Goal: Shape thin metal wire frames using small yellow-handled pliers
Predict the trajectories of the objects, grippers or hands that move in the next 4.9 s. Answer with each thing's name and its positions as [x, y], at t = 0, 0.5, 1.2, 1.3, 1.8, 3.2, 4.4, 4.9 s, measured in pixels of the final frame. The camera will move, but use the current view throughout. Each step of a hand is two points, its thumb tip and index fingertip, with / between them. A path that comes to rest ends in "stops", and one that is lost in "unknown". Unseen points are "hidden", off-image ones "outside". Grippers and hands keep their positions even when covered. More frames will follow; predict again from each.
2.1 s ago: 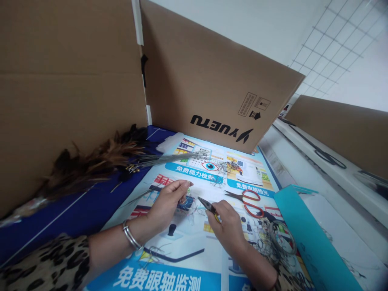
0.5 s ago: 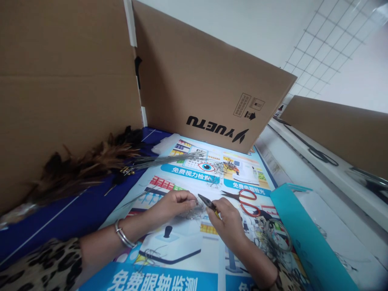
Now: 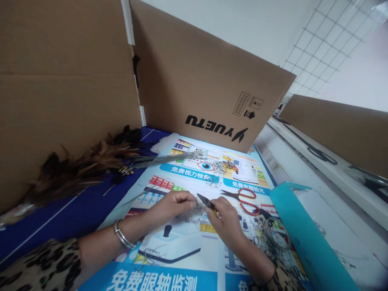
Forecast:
thin metal wire frame: [192, 213] [191, 212] [188, 213] [187, 213] [183, 215] [182, 224] [188, 213] [186, 213]
left hand: [196, 205]/[196, 207] [194, 201]/[194, 205] [193, 200]/[194, 205] [193, 200]/[192, 206] [190, 199]/[190, 204] [193, 206]/[190, 212] [189, 202]/[191, 207] [188, 202]/[190, 207]

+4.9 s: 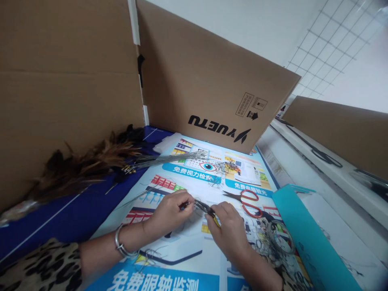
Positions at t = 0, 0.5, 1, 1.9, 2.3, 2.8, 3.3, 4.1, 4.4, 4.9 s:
small yellow-handled pliers: [210, 211] [209, 211] [208, 211] [210, 210] [211, 210] [211, 210] [211, 210] [219, 205] [216, 209] [214, 211]
left hand: [191, 203]/[192, 208] [191, 204]/[192, 209] [190, 204]/[190, 209] [192, 202]/[193, 208] [194, 200]/[195, 206] [193, 202]/[196, 207] [194, 202]/[195, 209] [196, 202]/[196, 209] [197, 207]/[197, 214] [197, 208]/[194, 216]
right hand: [210, 216]/[210, 212] [210, 216]/[211, 211] [211, 215]/[210, 208] [211, 214]/[210, 210] [211, 214]/[211, 210] [212, 214]/[212, 209] [212, 214]/[212, 210] [217, 208]/[217, 209] [213, 213]/[213, 214] [213, 216]/[213, 218]

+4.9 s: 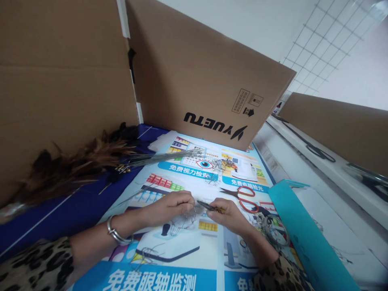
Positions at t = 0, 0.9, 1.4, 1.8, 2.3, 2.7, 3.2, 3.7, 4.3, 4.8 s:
thin metal wire frame: [186, 217] [185, 219] [184, 220] [184, 221] [184, 225] [184, 226] [184, 226] [184, 225] [185, 222] [188, 223]
left hand: [193, 205]/[191, 213] [190, 208]/[191, 210] [191, 211]/[190, 208] [190, 211]/[189, 211] [192, 214]/[188, 211] [192, 214]/[187, 212] [193, 212]/[187, 211] [194, 213]/[189, 211] [193, 202]/[189, 210] [196, 202]/[192, 212]
right hand: [210, 213]/[210, 214] [210, 212]/[211, 214] [207, 214]/[208, 217] [206, 214]/[209, 219] [205, 216]/[207, 219] [205, 217]/[206, 219] [204, 217]/[210, 222] [204, 217]/[210, 225] [206, 215]/[212, 221] [198, 219]/[202, 220]

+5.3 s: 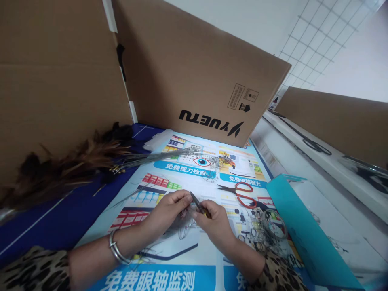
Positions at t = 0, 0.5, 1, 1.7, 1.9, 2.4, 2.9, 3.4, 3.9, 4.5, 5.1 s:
thin metal wire frame: [187, 220] [189, 222] [188, 223] [186, 209] [186, 209] [186, 211] [182, 212] [182, 211] [182, 212] [182, 213] [181, 215]
left hand: [192, 197]/[191, 208] [193, 200]/[189, 212] [193, 202]/[193, 213] [188, 193]/[192, 195] [188, 194]/[194, 197] [189, 198]/[194, 201] [190, 193]/[192, 200] [188, 193]/[190, 198] [186, 195]/[190, 199] stops
right hand: [195, 214]/[198, 216] [199, 212]/[201, 216] [199, 212]/[201, 217] [204, 211]/[205, 211] [204, 213]/[204, 212] [204, 213]/[205, 214] [203, 211]/[207, 216] [201, 214]/[204, 219] [200, 217]/[202, 217] [201, 216]/[202, 214] [201, 215]/[204, 218]

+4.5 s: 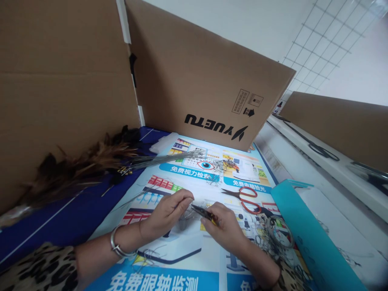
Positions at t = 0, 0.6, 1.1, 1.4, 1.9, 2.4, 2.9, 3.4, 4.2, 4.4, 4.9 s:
small yellow-handled pliers: [206, 214] [206, 215] [206, 216] [206, 217] [207, 215] [207, 214] [206, 217] [206, 218] [218, 211] stops
thin metal wire frame: [186, 217] [185, 218] [185, 219] [185, 218] [186, 216] [185, 217] [182, 222] [181, 222] [179, 203] stops
left hand: [190, 199]/[192, 203] [190, 203]/[194, 205] [190, 205]/[194, 207] [191, 205]/[194, 208] [192, 199]/[194, 205] [193, 197]/[194, 204] [194, 198]/[194, 207] [194, 198]/[193, 208] [183, 182]/[185, 190] stops
right hand: [205, 220]/[206, 218] [205, 219]/[208, 222] [205, 221]/[207, 226] [204, 221]/[208, 227] [206, 219]/[209, 224] [205, 218]/[209, 222] [203, 221]/[208, 226] [203, 222]/[208, 226] [218, 214]/[223, 211] [219, 215]/[224, 212] [221, 215]/[225, 213]

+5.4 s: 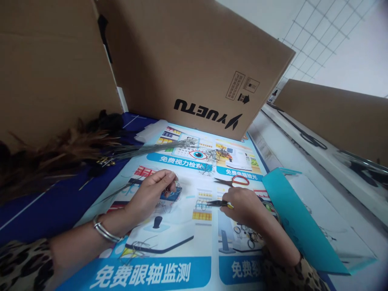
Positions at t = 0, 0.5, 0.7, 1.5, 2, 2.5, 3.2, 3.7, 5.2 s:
small yellow-handled pliers: [222, 204] [216, 201] [216, 201] [209, 196] [203, 194] [205, 197] stops
thin metal wire frame: [170, 194] [170, 194] [170, 194] [171, 200] [174, 202] [170, 205] [173, 205] [174, 204] [177, 193]
left hand: [175, 174]/[177, 182] [177, 175]/[178, 183] [176, 175]/[178, 183] [178, 177]/[180, 187] [183, 184]/[186, 187] [182, 186]/[180, 193] [182, 185]/[188, 187] [182, 185]/[187, 187] [178, 177]/[184, 177]
right hand: [224, 207]/[228, 205] [218, 204]/[222, 203] [219, 204]/[222, 202] [208, 199]/[209, 198] [201, 196]/[202, 195] [201, 200]/[202, 201] [204, 198]/[205, 203] [205, 200]/[204, 198] [205, 200]/[207, 205]

